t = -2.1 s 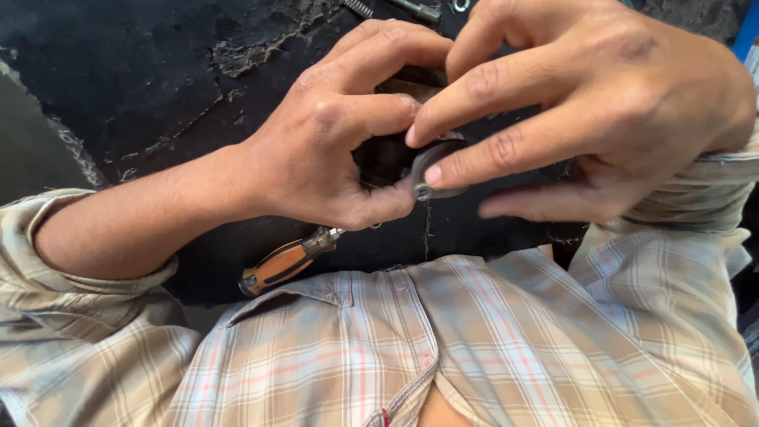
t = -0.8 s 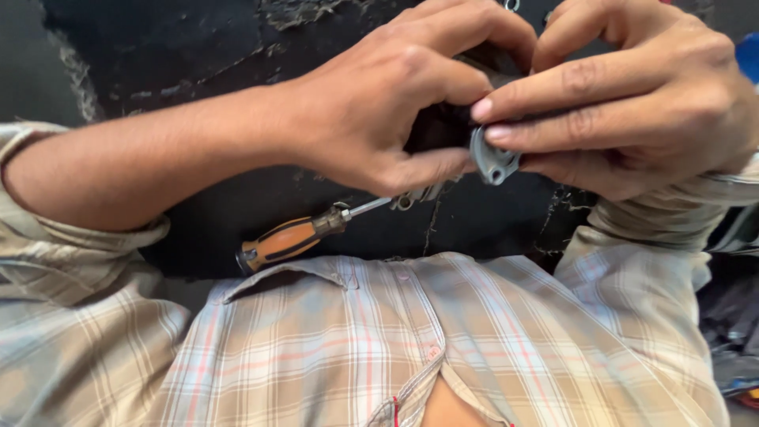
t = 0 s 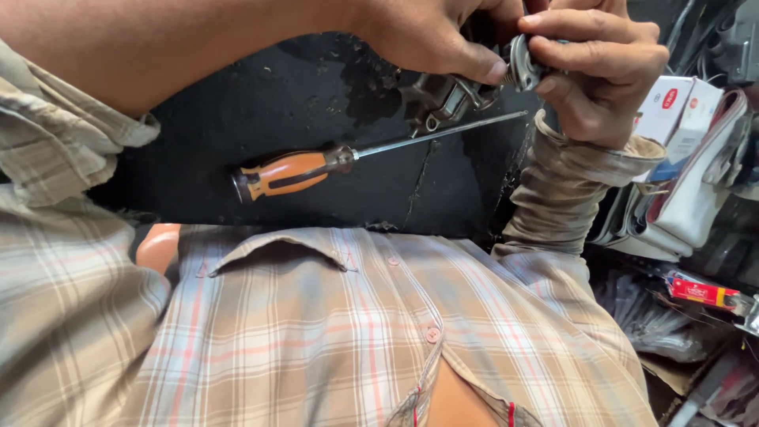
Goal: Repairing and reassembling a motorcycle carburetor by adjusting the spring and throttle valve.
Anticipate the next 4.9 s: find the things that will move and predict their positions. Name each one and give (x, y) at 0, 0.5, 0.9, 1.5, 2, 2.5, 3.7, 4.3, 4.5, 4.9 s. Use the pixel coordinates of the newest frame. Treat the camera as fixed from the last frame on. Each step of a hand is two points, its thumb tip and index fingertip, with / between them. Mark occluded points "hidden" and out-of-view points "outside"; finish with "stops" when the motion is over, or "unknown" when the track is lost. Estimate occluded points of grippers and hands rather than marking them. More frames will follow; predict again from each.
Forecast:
silver metal carburetor body: (460, 74) (455, 72) (466, 78) (483, 70) (499, 61) (500, 62) (496, 66) (498, 62) (521, 51) (538, 51)
grey metal throttle pulley: (523, 64) (521, 67) (516, 84) (528, 90) (579, 83) (544, 79) (651, 82) (529, 117) (541, 110) (560, 104)
wide coiled throttle return spring: hidden hidden hidden hidden (520, 84) (516, 72) (521, 82) (535, 87) (566, 84) (592, 53)
left hand: (503, 81)/(506, 55) (503, 78)/(508, 52) (496, 95)/(510, 71) (495, 97)/(528, 70) (494, 98)/(513, 71) (510, 104)/(533, 65) (493, 106)/(511, 66) (517, 104)/(540, 61) (549, 91)/(580, 47) (574, 67)/(612, 21)
right hand: (530, 88)/(537, 50) (519, 87)/(529, 37) (534, 105)/(511, 60) (534, 116)/(521, 72) (555, 119)/(582, 50) (531, 130)/(545, 43) (648, 130)/(616, 72) (522, 133)/(523, 89) (537, 127)/(538, 82) (555, 124)/(570, 79)

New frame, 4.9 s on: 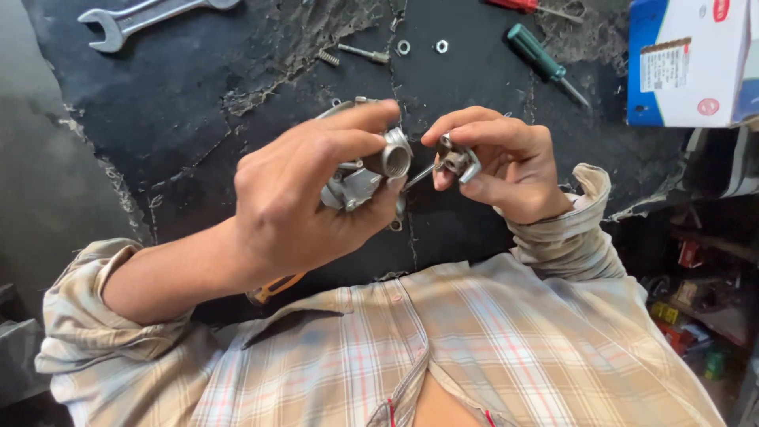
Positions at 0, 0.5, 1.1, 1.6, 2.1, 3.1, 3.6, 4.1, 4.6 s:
silver metal carburetor body: (353, 172) (336, 151) (336, 151) (336, 151) (336, 151) (336, 151) (336, 151) (336, 151) (374, 209)
grey metal throttle pulley: (459, 161) (442, 162) (434, 177) (449, 183) (457, 176) (428, 190) (422, 211) (469, 182) (496, 163)
wide coiled throttle return spring: (394, 160) (409, 162) (415, 185) (419, 187) (428, 182) (413, 192) (412, 204) (450, 174) (473, 170)
left hand: (396, 168)/(381, 139) (423, 190)/(408, 147) (417, 204)/(409, 152) (419, 214)/(401, 170) (396, 198)/(402, 165) (395, 200)/(382, 174) (383, 188)/(373, 191) (339, 198)/(344, 61) (389, 249)/(363, 164)
right hand: (466, 180)/(457, 135) (443, 181)/(443, 130) (438, 194)/(423, 151) (432, 197)/(422, 159) (435, 194)/(432, 157) (425, 201)/(407, 186) (404, 222)/(409, 183) (436, 182)/(455, 156) (484, 176)/(473, 152)

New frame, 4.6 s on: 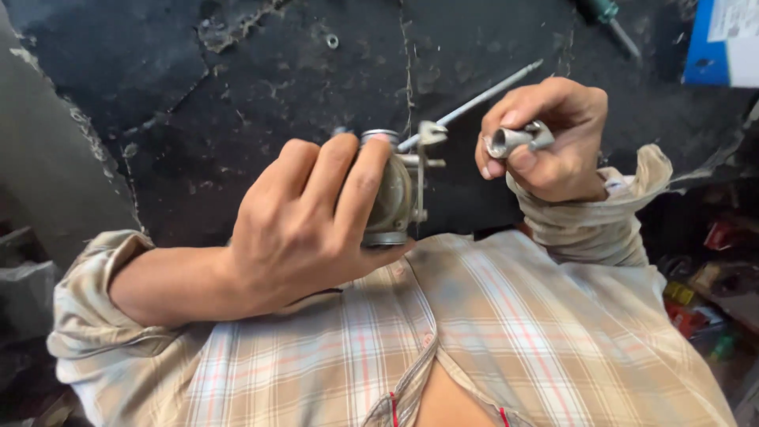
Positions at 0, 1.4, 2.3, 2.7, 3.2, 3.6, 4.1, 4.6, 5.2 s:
silver metal carburetor body: (389, 190) (364, 180) (357, 187) (340, 212) (338, 214) (333, 218) (336, 209) (335, 196) (311, 213)
grey metal throttle pulley: (537, 135) (457, 133) (579, 151) (550, 169) (459, 221) (449, 226) (463, 217) (421, 223) (401, 226)
wide coiled throttle return spring: (508, 141) (437, 140) (561, 173) (526, 187) (440, 211) (429, 208) (435, 206) (402, 204) (385, 196)
left hand: (402, 229)/(378, 133) (401, 228)/(365, 117) (413, 254)/(363, 112) (397, 289)/(357, 132) (379, 294)/(360, 147) (363, 281)/(362, 161) (367, 269)/(361, 164) (336, 251)/(370, 137) (276, 247)/(365, 143)
right hand: (520, 150)/(510, 119) (441, 144)/(436, 128) (584, 156)/(548, 147) (561, 199)/(529, 177) (445, 225)/(447, 185) (446, 234)/(435, 197) (450, 238)/(442, 187) (425, 226)/(412, 191) (421, 223)/(380, 209)

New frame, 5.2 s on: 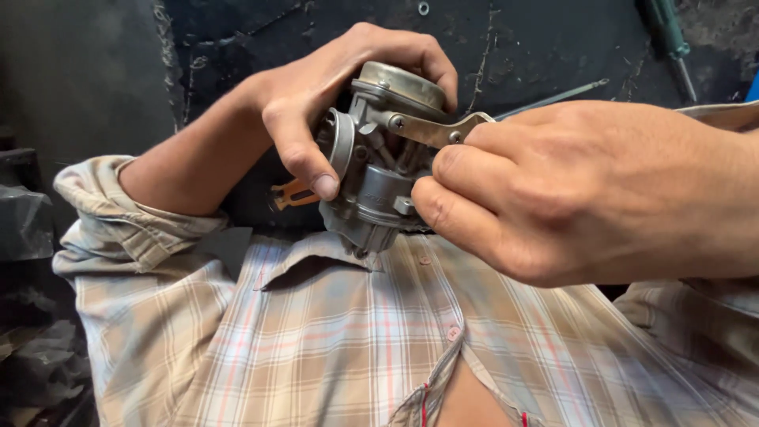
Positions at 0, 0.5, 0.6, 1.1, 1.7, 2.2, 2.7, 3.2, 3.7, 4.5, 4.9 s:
silver metal carburetor body: (385, 157) (386, 146) (383, 147) (385, 141) (414, 163) (421, 156) (412, 166) (419, 145) (390, 137) (395, 134) (384, 142)
grey metal throttle pulley: (464, 192) (447, 191) (443, 194) (455, 185) (484, 195) (503, 201) (493, 195) (498, 161) (471, 145) (472, 137) (449, 163)
wide coiled throttle return spring: (452, 158) (440, 147) (442, 144) (453, 143) (464, 142) (483, 194) (476, 192) (476, 158) (459, 138) (454, 130) (435, 142)
left hand: (332, 190)/(434, 104) (341, 196)/(421, 83) (344, 202)/(419, 77) (367, 206)/(415, 72) (420, 188)/(439, 112) (428, 215)/(442, 231) (422, 232)/(438, 244) (439, 206)/(444, 207) (419, 180)/(411, 84) (401, 156)/(413, 64) (351, 148)/(411, 71)
right hand: (481, 194)/(444, 171) (467, 216)/(451, 165) (462, 213)/(454, 163) (471, 190)/(457, 144) (472, 147)/(489, 154) (488, 176)/(496, 208) (498, 185)/(500, 200) (497, 160)/(508, 161) (473, 156)/(485, 116) (467, 163)/(491, 98) (457, 185)/(470, 136)

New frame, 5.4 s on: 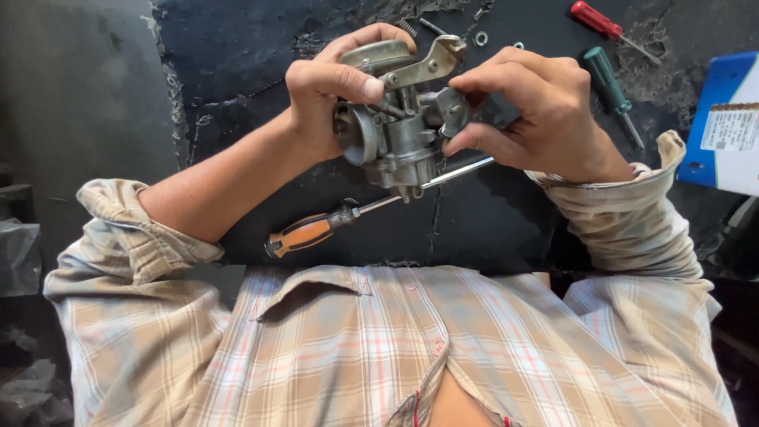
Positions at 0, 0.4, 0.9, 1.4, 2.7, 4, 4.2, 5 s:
silver metal carburetor body: (391, 116) (385, 98) (391, 89) (399, 105) (388, 97) (415, 119) (409, 120) (406, 82)
grey metal throttle pulley: (451, 111) (453, 105) (466, 101) (468, 121) (437, 128) hidden hidden (456, 134)
wide coiled throttle return spring: (429, 104) (435, 103) (454, 100) (455, 116) (426, 113) hidden hidden (440, 117)
left hand: (365, 94)/(410, 51) (382, 121)/(391, 55) (399, 139)/(397, 51) (410, 149)/(409, 56) (421, 135)/(406, 57) (410, 148)/(422, 160) (409, 150)/(426, 169) (413, 115)/(424, 98)
right hand: (445, 148)/(459, 85) (439, 139)/(468, 82) (440, 136)/(470, 67) (448, 151)/(479, 89) (437, 147)/(448, 100) (443, 166)/(469, 134) (445, 160)/(462, 139) (444, 138)/(461, 113)

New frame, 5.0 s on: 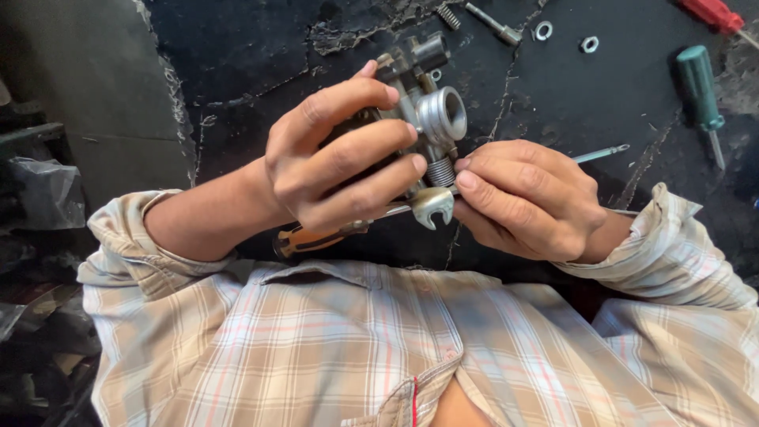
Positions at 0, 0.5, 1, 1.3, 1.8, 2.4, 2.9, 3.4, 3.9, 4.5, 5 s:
silver metal carburetor body: (403, 130) (396, 129) (376, 128) (359, 134) (358, 137) (369, 163) (377, 165) (406, 154) (415, 152) (404, 162) (424, 150)
grey metal throttle pulley: (457, 190) (455, 185) (447, 174) (428, 166) (425, 156) (414, 183) (414, 195) (423, 187) (435, 180) (448, 191) (454, 186)
wide coiled throttle return spring: (440, 172) (431, 165) (421, 154) (411, 153) (405, 140) (404, 158) (408, 162) (420, 162) (431, 162) (430, 170) (448, 173)
left hand: (411, 163)/(420, 156) (411, 178)/(411, 139) (402, 175)/(389, 125) (397, 172)/(366, 118) (398, 175)/(350, 107) (397, 214)/(388, 107) (405, 210)/(393, 108) (421, 194)/(415, 116) (424, 165)/(420, 119) (422, 168)/(411, 113) (433, 172)/(439, 156)
right hand: (445, 188)/(463, 173) (442, 187)/(466, 181) (448, 172)/(465, 167) (439, 167)/(449, 158) (434, 170)/(445, 130) (424, 216)/(433, 156) (419, 202)/(415, 171) (454, 196)/(397, 185) (456, 177)/(417, 167) (468, 186)/(429, 168) (465, 185)/(440, 163)

